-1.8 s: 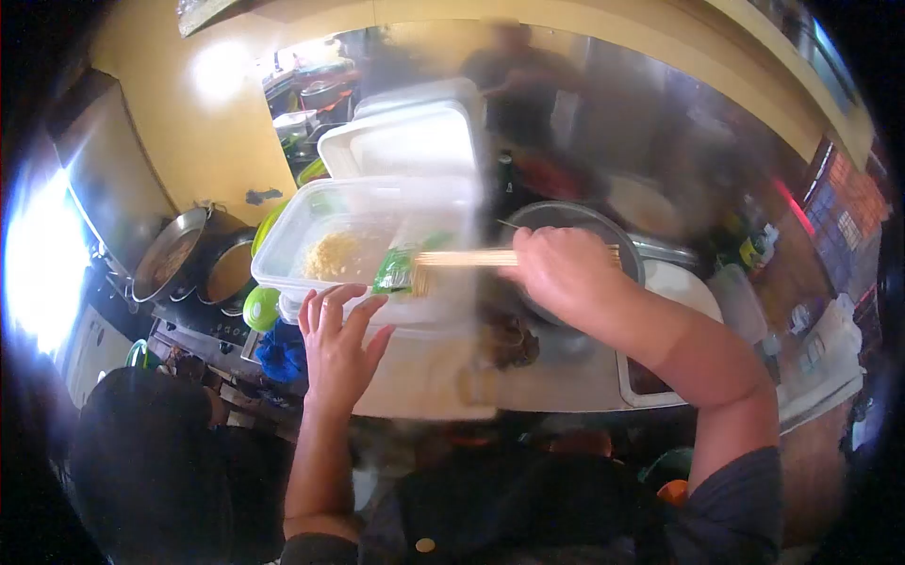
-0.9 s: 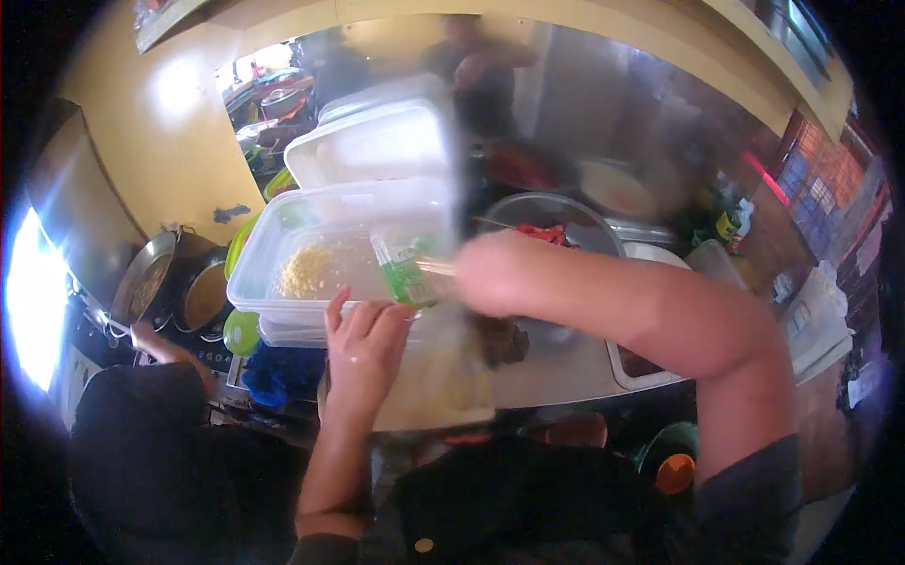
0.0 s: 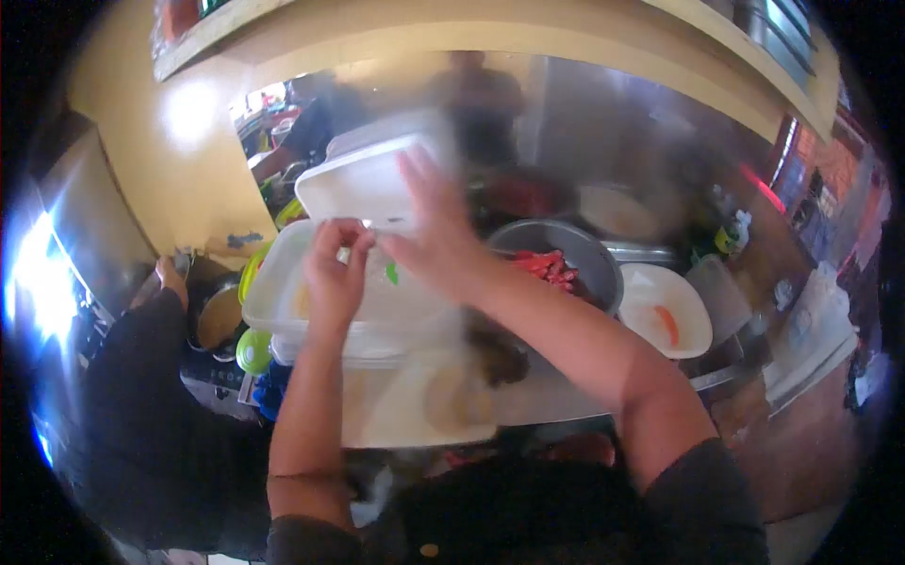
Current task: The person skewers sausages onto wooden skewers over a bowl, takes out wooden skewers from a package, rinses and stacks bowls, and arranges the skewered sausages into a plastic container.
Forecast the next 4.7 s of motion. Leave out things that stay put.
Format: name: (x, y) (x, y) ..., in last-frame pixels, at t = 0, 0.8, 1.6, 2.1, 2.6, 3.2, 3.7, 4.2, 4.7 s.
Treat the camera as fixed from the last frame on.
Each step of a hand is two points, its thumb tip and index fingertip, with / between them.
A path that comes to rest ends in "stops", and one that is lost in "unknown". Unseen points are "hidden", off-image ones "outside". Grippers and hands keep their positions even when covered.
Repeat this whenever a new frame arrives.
green and clear skewer packet: (392, 266) (427, 220) (418, 479) outside hidden hidden hidden hidden hidden
left hand: (369, 239)/(361, 233) (353, 82)/(358, 77) (485, 505)/(404, 466) outside unknown
right hand: (382, 244)/(406, 162) (452, 288)/(453, 158) (447, 506)/(427, 473) outside outside unknown

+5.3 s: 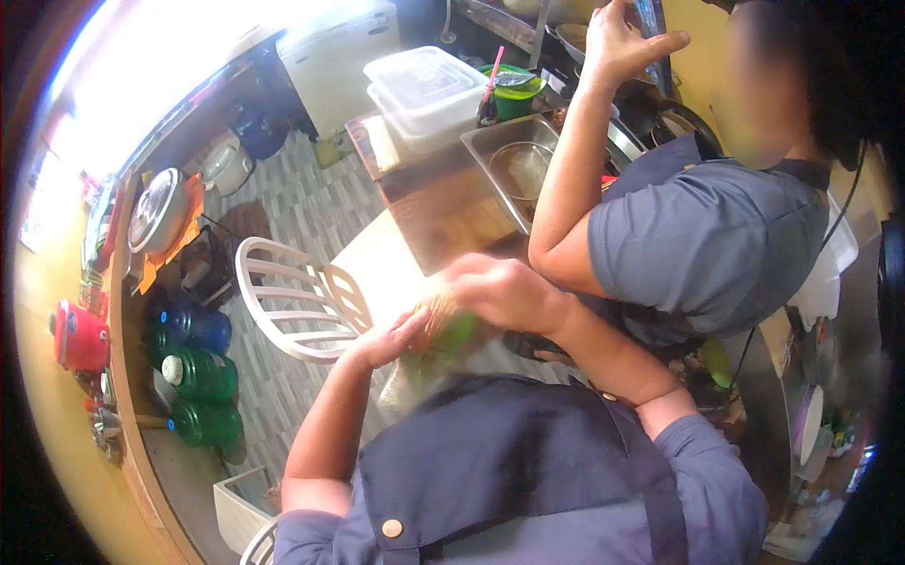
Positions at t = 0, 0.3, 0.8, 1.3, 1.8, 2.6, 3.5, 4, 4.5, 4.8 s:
green and clear skewer packet: (438, 333) (440, 340) (452, 359) (455, 318) (457, 293) (439, 268) (451, 155) (425, 161) (425, 161) hidden
left hand: (433, 320)/(441, 307) (443, 316)/(452, 315) (450, 370)/(449, 347) (403, 337)/(409, 315) (410, 307)/(424, 281) (401, 253)/(407, 254) (441, 137)/(447, 134) (459, 168)/(470, 146) (542, 341)/(551, 342) (632, 430)/(637, 431)
right hand: (461, 299)/(464, 296) (462, 310)/(461, 305) (461, 347)/(456, 341) (475, 306)/(471, 261) (481, 290)/(489, 240) (497, 275)/(501, 253) (528, 456)/(531, 463) (527, 439)/(526, 445) (567, 467)/(564, 469) (552, 534)/(555, 534)

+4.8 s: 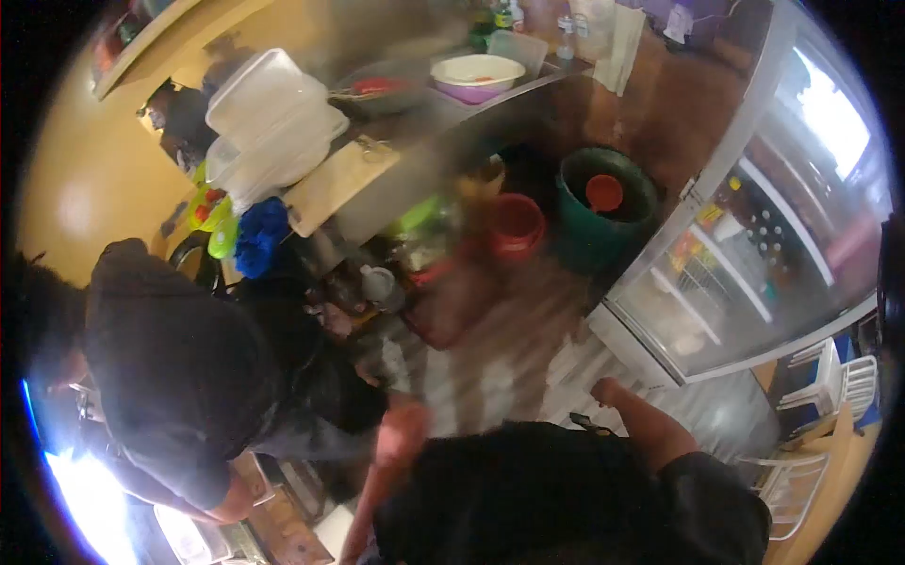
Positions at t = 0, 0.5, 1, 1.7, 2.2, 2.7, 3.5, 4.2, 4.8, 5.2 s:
white plastic basin: (477, 72) (477, 72) (477, 72) (474, 84) (501, 30) (535, 20) (500, 30) (517, 26) (526, 16) (539, 40)
purple plastic basin: (474, 92) (474, 92) (474, 92) (474, 92) (474, 92) (472, 84) (469, 64) (474, 39) (472, 66) (486, 60)
left hand: (424, 423)/(426, 416) (495, 205)/(499, 197) (460, 122)/(463, 118) (456, 90)/(453, 91) (457, 90)/(453, 92) (451, 86)/(440, 90) (460, 68)/(448, 60) (469, 58)/(471, 50) (452, 77)/(443, 74) (457, 75)/(452, 78)
right hand: (595, 399)/(596, 395) (566, 343)/(565, 335) (587, 277)/(587, 284) (512, 76)/(514, 84) (542, 26)/(545, 29) (562, 21)/(568, 22) (525, 39)/(522, 27) (542, 35)/(541, 32) (551, 23)/(553, 16) (554, 39)/(558, 39)

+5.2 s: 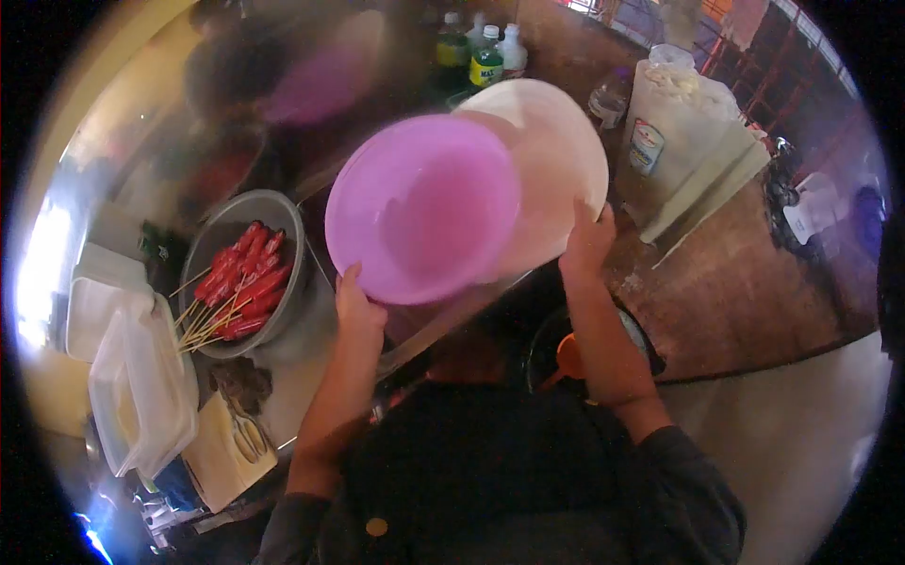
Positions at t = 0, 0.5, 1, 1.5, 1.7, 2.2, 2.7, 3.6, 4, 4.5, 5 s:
white plastic basin: (544, 172) (523, 183) (500, 125) (481, 123) (470, 126) (477, 161) (488, 205) (458, 193) stops
purple plastic basin: (423, 209) (437, 227) (381, 156) (372, 164) (364, 159) (390, 182) (406, 230) (384, 239) stops
black-handled knife: hidden hidden hidden hidden hidden hidden (533, 167) (442, 247) (404, 249) (395, 244) (383, 256)
left hand: (357, 265)/(354, 256) (364, 279)/(368, 274) (347, 261)/(347, 249) (335, 261)/(342, 249) (336, 256)/(341, 247) (369, 279)/(375, 268) (391, 300)/(394, 292) (282, 357)/(279, 326) (83, 289)/(91, 289) (84, 265)/(90, 269) (85, 274)/(87, 272)
right hand: (580, 197)/(588, 188) (540, 212)/(532, 203) (444, 235)/(448, 231) (438, 261)/(443, 256) (416, 250)/(419, 244) (518, 237)/(517, 229) (544, 202)/(548, 196) (471, 247)/(478, 242) (422, 175)/(420, 186) (445, 269)/(445, 252) (403, 280)/(394, 269)

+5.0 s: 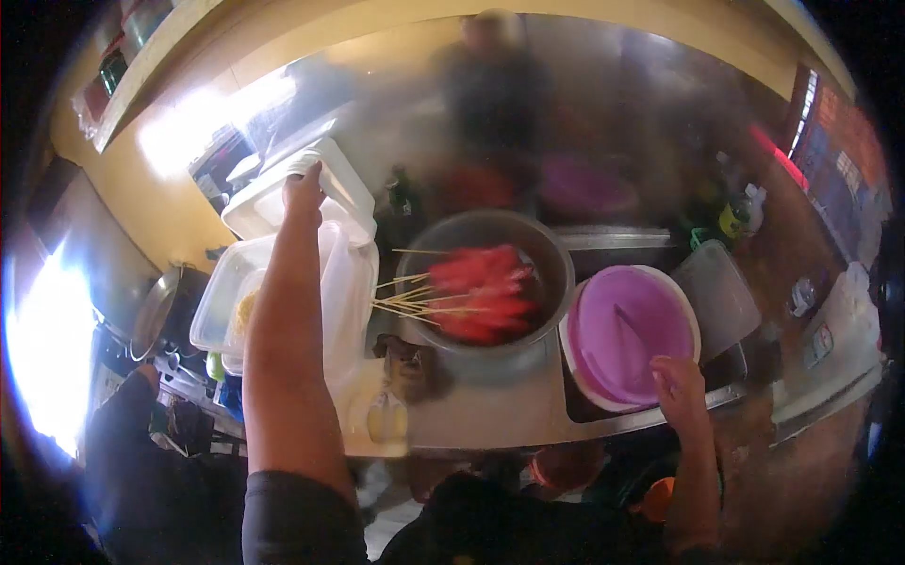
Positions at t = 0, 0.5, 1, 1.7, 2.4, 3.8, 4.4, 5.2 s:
black-handled knife: (642, 347) (636, 382) stops
white rectangular plastic container: hidden hidden (286, 162) (247, 141) (481, 125) (482, 448) (371, 469) (503, 452)
stack of white plastic lids: (294, 195) (286, 197) (282, 203) (273, 225) (307, 194) stops
skewered red sausage: hidden hidden hidden hidden hidden hidden (465, 316) (481, 423)
left hand: (320, 161)/(318, 161) (276, 171)/(288, 181) (255, 207)/(252, 189) (246, 224)/(252, 215) (230, 271)/(222, 229) (370, 466)/(389, 462) (307, 531)/(314, 514) (416, 485)/(429, 459)
right hand: (660, 377)/(659, 366) (361, 206)/(358, 184) (325, 171)/(330, 162) (302, 85)/(307, 85) (633, 147)/(654, 134) (596, 357)/(606, 354) (463, 301)/(472, 308) (575, 407)/(571, 410)

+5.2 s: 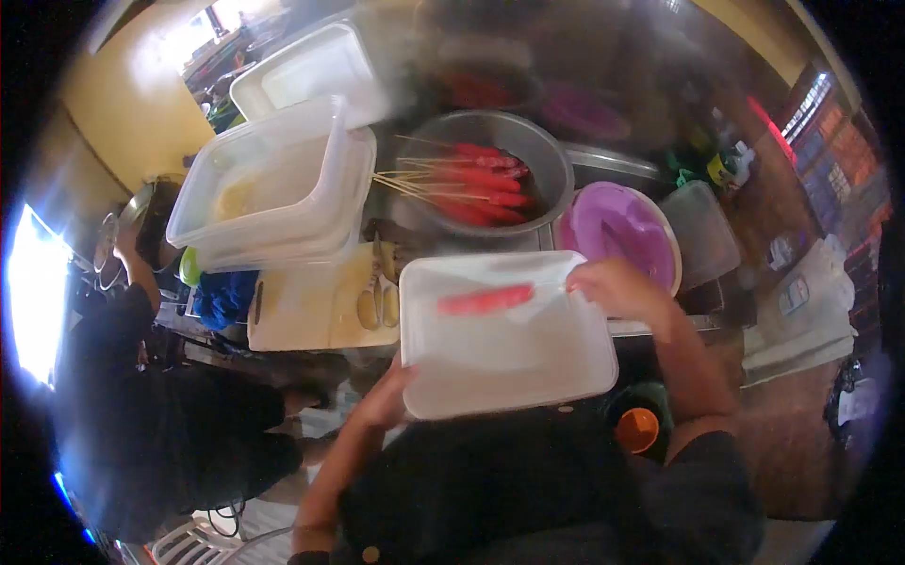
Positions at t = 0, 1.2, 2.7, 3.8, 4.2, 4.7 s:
white rectangular plastic container: (506, 335) (485, 330) (496, 333) (494, 324) (494, 322) (489, 319)
skewered red sausage: (486, 299) (462, 294) (454, 293) (455, 285) stops
pair of skewered red sausages: hidden (459, 206) (474, 349) (459, 308) stops
left hand: (417, 369)/(425, 346) (411, 360)/(415, 344) (411, 355)/(419, 342) (407, 346)/(419, 337) stops
right hand: (582, 286)/(577, 291) (417, 169)/(412, 168) (528, 330)/(530, 325) (507, 313)/(505, 311) (507, 307)/(508, 304) (452, 198)/(447, 187)

